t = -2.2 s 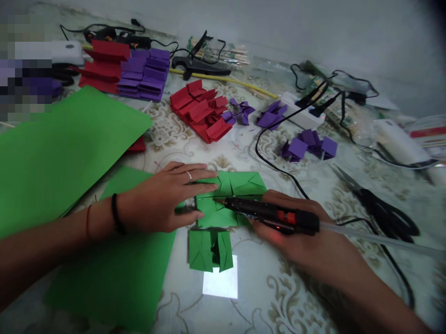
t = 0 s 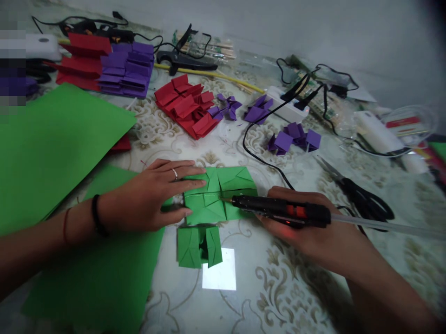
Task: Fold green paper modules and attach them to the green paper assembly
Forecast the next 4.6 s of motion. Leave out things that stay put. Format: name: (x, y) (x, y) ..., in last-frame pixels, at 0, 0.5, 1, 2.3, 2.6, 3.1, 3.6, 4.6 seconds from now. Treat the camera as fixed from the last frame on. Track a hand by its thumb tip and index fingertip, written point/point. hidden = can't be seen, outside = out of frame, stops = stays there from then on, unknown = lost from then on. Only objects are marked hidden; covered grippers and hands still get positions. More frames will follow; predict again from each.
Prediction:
black hot glue gun: (284, 210) (290, 220) (290, 226) (243, 212) (241, 212) (246, 218) (251, 228) (269, 238)
left hand: (187, 207)/(209, 188) (186, 206)/(206, 187) (187, 206)/(207, 186) (186, 215)/(206, 186) stops
right hand: (254, 214)/(272, 223) (269, 225)/(277, 233) (274, 233)/(277, 238) (223, 212)/(237, 226) (221, 214)/(238, 228) (229, 220)/(243, 235) (233, 229)/(238, 239) (246, 238)/(239, 236)

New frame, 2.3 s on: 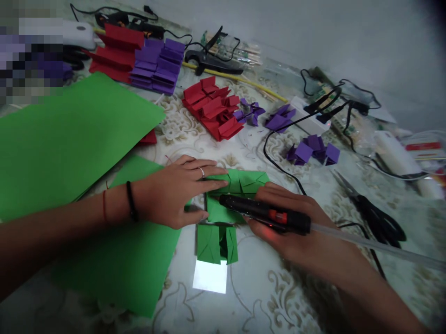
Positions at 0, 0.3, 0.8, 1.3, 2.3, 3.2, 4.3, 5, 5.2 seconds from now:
black hot glue gun: (268, 214) (266, 215) (270, 221) (273, 230) (290, 242) (315, 250) (279, 216) (270, 214) (277, 218)
right hand: (247, 213)/(262, 228) (244, 214)/(262, 229) (250, 221)/(267, 237) (253, 230)/(259, 240) (265, 240)/(259, 237) (290, 247)/(287, 226) (257, 216)/(267, 228) (253, 216)/(267, 228) (260, 220)/(272, 232)

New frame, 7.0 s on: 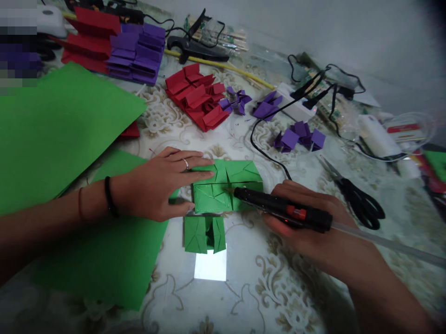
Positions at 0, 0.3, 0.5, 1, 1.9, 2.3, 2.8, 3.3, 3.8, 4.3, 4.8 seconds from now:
black hot glue gun: (286, 209) (283, 214) (279, 220) (262, 230) (272, 226) (286, 232) (291, 224) (345, 220) (359, 213) (347, 216) (347, 216)
small folded green paper module: (205, 234) (205, 234) (205, 234) (205, 234) (205, 234) (205, 234) (205, 234) (205, 234) (205, 234) (207, 231) (207, 243)
left hand: (191, 201)/(213, 176) (191, 201)/(213, 176) (192, 202)/(214, 177) (192, 202)/(214, 177) (192, 201)/(214, 177) (191, 201)/(215, 177) (191, 201)/(213, 176) (190, 201)/(215, 172) (205, 225)/(192, 206) (186, 246)/(188, 232) (185, 251)/(190, 241)
right hand: (266, 209)/(278, 223) (261, 210)/(275, 226) (258, 218)/(269, 233) (244, 225)/(257, 240) (258, 224)/(266, 235) (267, 225)/(273, 239) (269, 219)/(273, 228) (283, 223)/(292, 223) (352, 216)/(347, 244) (229, 258)/(229, 243) (221, 255)/(216, 247)

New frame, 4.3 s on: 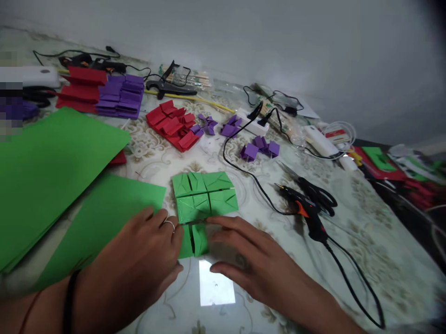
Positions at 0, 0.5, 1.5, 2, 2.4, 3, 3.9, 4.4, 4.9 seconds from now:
small folded green paper module: (193, 240) (193, 251) (198, 209) (197, 209) (197, 210) (196, 210) stops
left hand: (175, 257)/(175, 243) (174, 262)/(178, 251) (182, 216)/(180, 205) (185, 220)/(181, 204) (186, 220)/(181, 203) (184, 220)/(180, 205) (184, 216)/(189, 215) stops
right hand: (212, 260)/(209, 246) (206, 260)/(200, 252) (213, 218)/(205, 209) (211, 218)/(201, 209) (210, 218)/(200, 208) (208, 218)/(199, 209) (206, 218)/(200, 210) (204, 219)/(198, 210) (210, 215)/(200, 208)

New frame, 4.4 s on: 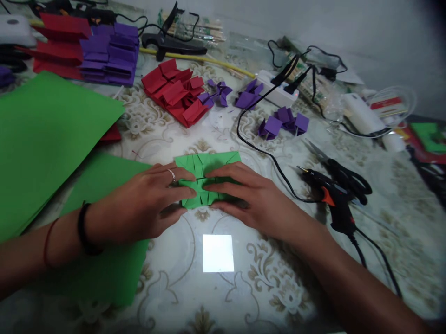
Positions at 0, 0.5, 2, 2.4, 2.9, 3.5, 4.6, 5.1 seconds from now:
left hand: (184, 203)/(195, 198) (186, 202)/(195, 202) (182, 198)/(210, 193) (177, 208)/(201, 199) (183, 209)/(195, 206) (184, 210)/(198, 205) (190, 204)/(201, 192) (188, 202)/(190, 194)
right hand: (210, 205)/(203, 195) (218, 201)/(206, 192) (223, 199)/(209, 188) (225, 202)/(205, 190) (224, 204)/(206, 190) (223, 208)/(205, 202) (217, 207)/(199, 200) (219, 205)/(203, 197)

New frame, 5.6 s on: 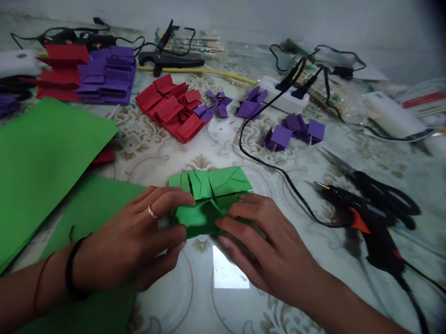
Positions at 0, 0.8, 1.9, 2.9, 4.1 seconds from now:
left hand: (175, 233)/(180, 245) (181, 224)/(191, 211) (184, 228)/(196, 206) (181, 225)/(193, 225) (181, 235)/(194, 232)
right hand: (225, 232)/(216, 227) (225, 233)/(217, 225) (225, 233)/(213, 216) (214, 238)/(198, 222) (204, 229)/(201, 212)

